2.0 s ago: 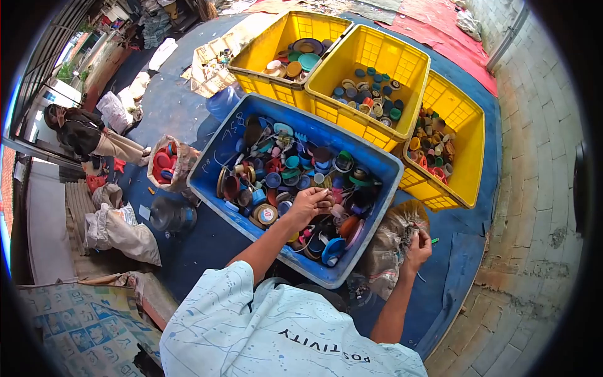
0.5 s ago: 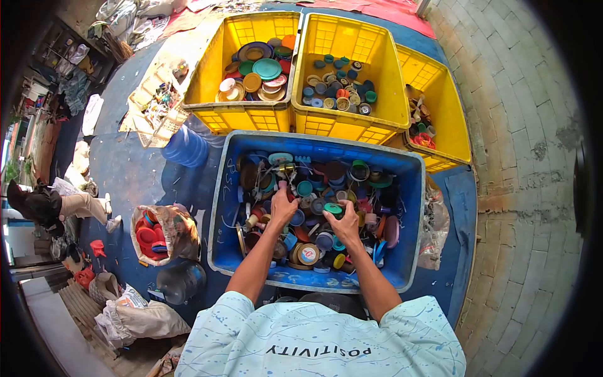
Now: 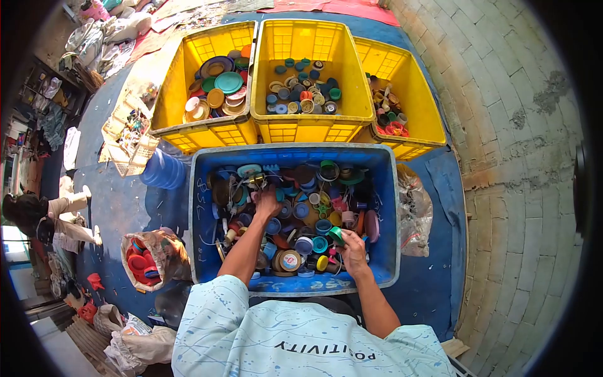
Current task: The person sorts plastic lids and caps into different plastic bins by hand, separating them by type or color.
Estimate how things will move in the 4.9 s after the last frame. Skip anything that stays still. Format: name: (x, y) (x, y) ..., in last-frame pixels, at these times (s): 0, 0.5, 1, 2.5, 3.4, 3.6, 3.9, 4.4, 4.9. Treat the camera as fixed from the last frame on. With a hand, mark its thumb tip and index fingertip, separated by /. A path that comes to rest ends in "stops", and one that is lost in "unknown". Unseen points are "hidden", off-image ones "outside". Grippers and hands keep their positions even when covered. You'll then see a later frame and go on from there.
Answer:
green cap: (336, 236) (316, 223) (333, 153) hidden hidden hidden hidden hidden hidden
turquoise lid: (278, 202) (283, 209) (297, 145) hidden hidden hidden hidden hidden hidden
white cylindrical cap: hidden hidden hidden hidden (354, 233) (362, 238) (370, 234) (369, 224) (354, 248)
small dark cap: hidden hidden hidden hidden hidden hidden hidden (332, 183) (331, 244)
left hand: (279, 202)/(274, 185) (278, 207)/(285, 202) (297, 143)/(299, 139) (250, 253)/(253, 253) (317, 203)/(309, 201) (332, 187)/(322, 179) (335, 181)/(329, 167) (341, 188)/(332, 179) (341, 242)/(336, 236)
right hand: (344, 232)/(339, 230) (330, 218)/(317, 218) (347, 149)/(334, 151) (321, 209)/(314, 190) (364, 228)/(353, 224) (370, 234)/(364, 228) (378, 230)/(371, 224) (370, 227)/(369, 218) (357, 251)/(355, 242)

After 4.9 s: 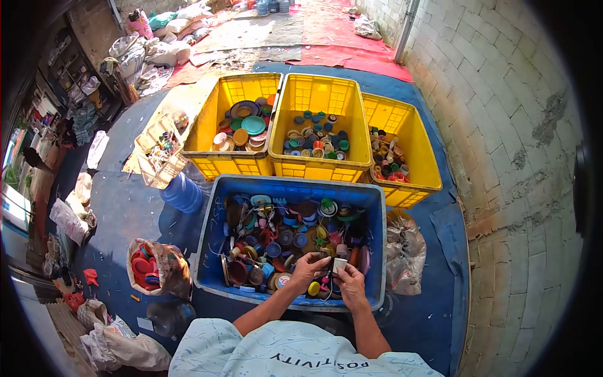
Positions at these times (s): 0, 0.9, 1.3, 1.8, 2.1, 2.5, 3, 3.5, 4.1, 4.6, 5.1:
translucent blue cup-shaped cap: (273, 250) (273, 250) (273, 250) (273, 250) (273, 250) (273, 250) (273, 250) (296, 251) (301, 258) (306, 255) (320, 241)
light blue lid: hidden hidden hidden hidden hidden hidden hidden hidden hidden (266, 246) (289, 223)
left hand: (327, 258)/(325, 255) (398, 174)/(396, 178) (326, 237)/(325, 246) (262, 245)/(267, 254) (232, 247)/(235, 250) (224, 258)/(228, 259) (233, 247)/(234, 248) (251, 236)/(242, 232) (251, 237)/(243, 234) (261, 242)/(263, 239) (285, 217)/(290, 217)
right hand: (341, 267)/(341, 262) (425, 191)/(423, 188) (393, 237)/(396, 232) (322, 250)/(325, 243) (299, 261)/(303, 253) (281, 258)/(282, 245) (275, 256)/(272, 239) (292, 259)/(299, 239) (298, 266)/(307, 245) (299, 265)/(313, 247) (314, 247)/(331, 234)

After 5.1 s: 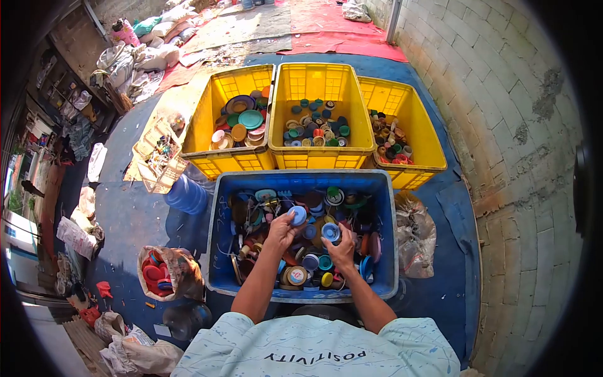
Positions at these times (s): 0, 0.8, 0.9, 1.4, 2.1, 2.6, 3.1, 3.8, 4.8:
large reddish-brown lid: hidden hidden hidden hidden (244, 270) (249, 268) (252, 269) (218, 284) (142, 313)
dirty tan round lid: hidden hidden hidden hidden (265, 271) (291, 263) (312, 254) (288, 254) (156, 299)
left hand: (292, 211)/(297, 210) (267, 216)/(274, 222) (264, 233)/(270, 234) (250, 250)/(251, 250) (230, 264)/(231, 263) (247, 262)/(245, 254) (248, 259)/(253, 254) (210, 292)/(212, 291) (139, 319)/(142, 316)
right hand: (324, 238)/(340, 224) (349, 221)/(355, 215) (347, 232)/(352, 227) (322, 254)/(324, 246) (267, 272)/(269, 261) (292, 257)/(296, 251) (315, 253)/(317, 253) (294, 252)/(295, 253) (156, 300)/(160, 297)

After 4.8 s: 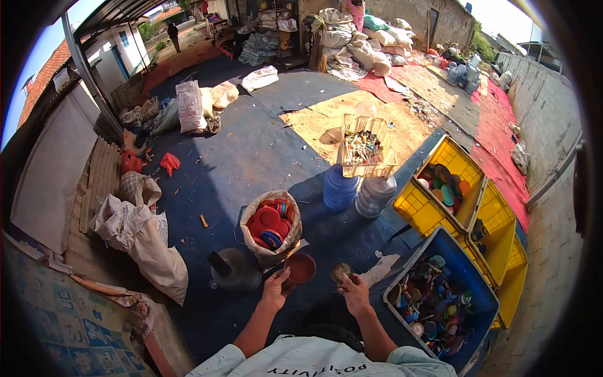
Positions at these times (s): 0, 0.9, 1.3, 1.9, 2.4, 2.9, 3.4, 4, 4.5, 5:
large reddish-brown lid: (300, 268) (411, 179) (438, 170) (456, 156) hidden hidden hidden hidden hidden hidden
dirty tan round lid: (341, 273) (426, 217) (445, 202) (466, 168) hidden hidden hidden hidden hidden hidden
translucent pale blue lid: (440, 307) (440, 307) (440, 307) (440, 307) (440, 307) (440, 307) (440, 307) (440, 307) (440, 307) (458, 314)
left hand: (287, 270)/(288, 268) (403, 176)/(401, 178) (433, 166)/(430, 168) (453, 153)/(448, 162) (460, 192)/(455, 193) (436, 279)/(428, 277) (438, 304)/(433, 303) (437, 301)/(431, 301) (436, 302)/(432, 302) (438, 303)/(438, 291)
right hand: (346, 275)/(346, 275) (429, 219)/(425, 222) (448, 204)/(445, 207) (466, 174)/(464, 178) (451, 221)/(449, 227) (367, 323)/(368, 326) (385, 356)/(384, 358) (452, 321)/(453, 322) (443, 307)/(442, 312) (460, 315)/(457, 316)

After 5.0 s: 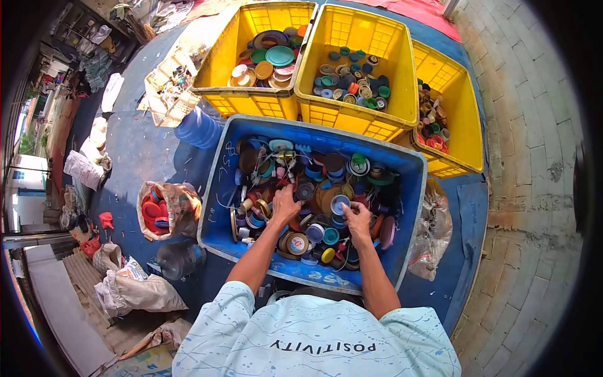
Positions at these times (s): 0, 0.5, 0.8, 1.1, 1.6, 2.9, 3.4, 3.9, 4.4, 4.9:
translucent pale blue lid: (340, 205) (349, 215) (346, 212) (341, 209) (390, 114) hidden hidden hidden hidden hidden
clear grey lid: (304, 191) (306, 191) (311, 198) (312, 205) (347, 94) hidden hidden hidden hidden hidden
blue pump dispenser with tube: hidden hidden hidden hidden hidden hidden hidden (344, 209) (354, 220) (348, 203)
left hand: (300, 202)/(292, 187) (308, 199)/(300, 182) (319, 200)/(312, 193) (313, 199)/(312, 196) (324, 86)/(340, 93) (251, 224)/(255, 225) (247, 201)/(249, 203) (257, 172)/(251, 173) (263, 173)/(263, 173) (268, 201)/(272, 202)
right hand: (343, 206)/(346, 206) (353, 216)/(355, 216) (352, 211)/(350, 211) (347, 209)/(346, 209) (401, 121)/(394, 122) (321, 189)/(325, 181) (324, 195)/(328, 189) (339, 210)/(346, 203) (354, 220)/(353, 213) (344, 199)/(344, 199)

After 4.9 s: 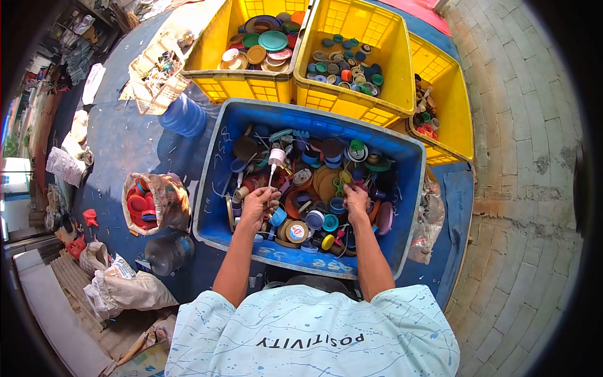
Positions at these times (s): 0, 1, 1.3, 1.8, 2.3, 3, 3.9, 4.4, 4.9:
pink pump dispenser with tube: (276, 158) (285, 185) (234, 225) (142, 275) (111, 241) (114, 127) hidden hidden hidden
blue pump dispenser with tube: (348, 188) (335, 184) (292, 204) (158, 254) (122, 222) (126, 114) hidden hidden hidden
left hand: (269, 188)/(273, 189) (291, 226)/(294, 222) (260, 259)/(263, 254) (167, 297)/(168, 292) (126, 260)/(128, 256) (116, 146)/(118, 144) (129, 80)/(132, 82) (149, 83)/(145, 93) (181, 189)/(180, 197)
right hand: (344, 184)/(343, 185) (331, 214)/(328, 213) (300, 235)/(298, 236) (173, 271)/(173, 269) (136, 242)/(133, 234) (125, 136)/(131, 132) (134, 72)/(148, 66) (154, 119)/(168, 119) (180, 275)/(196, 273)

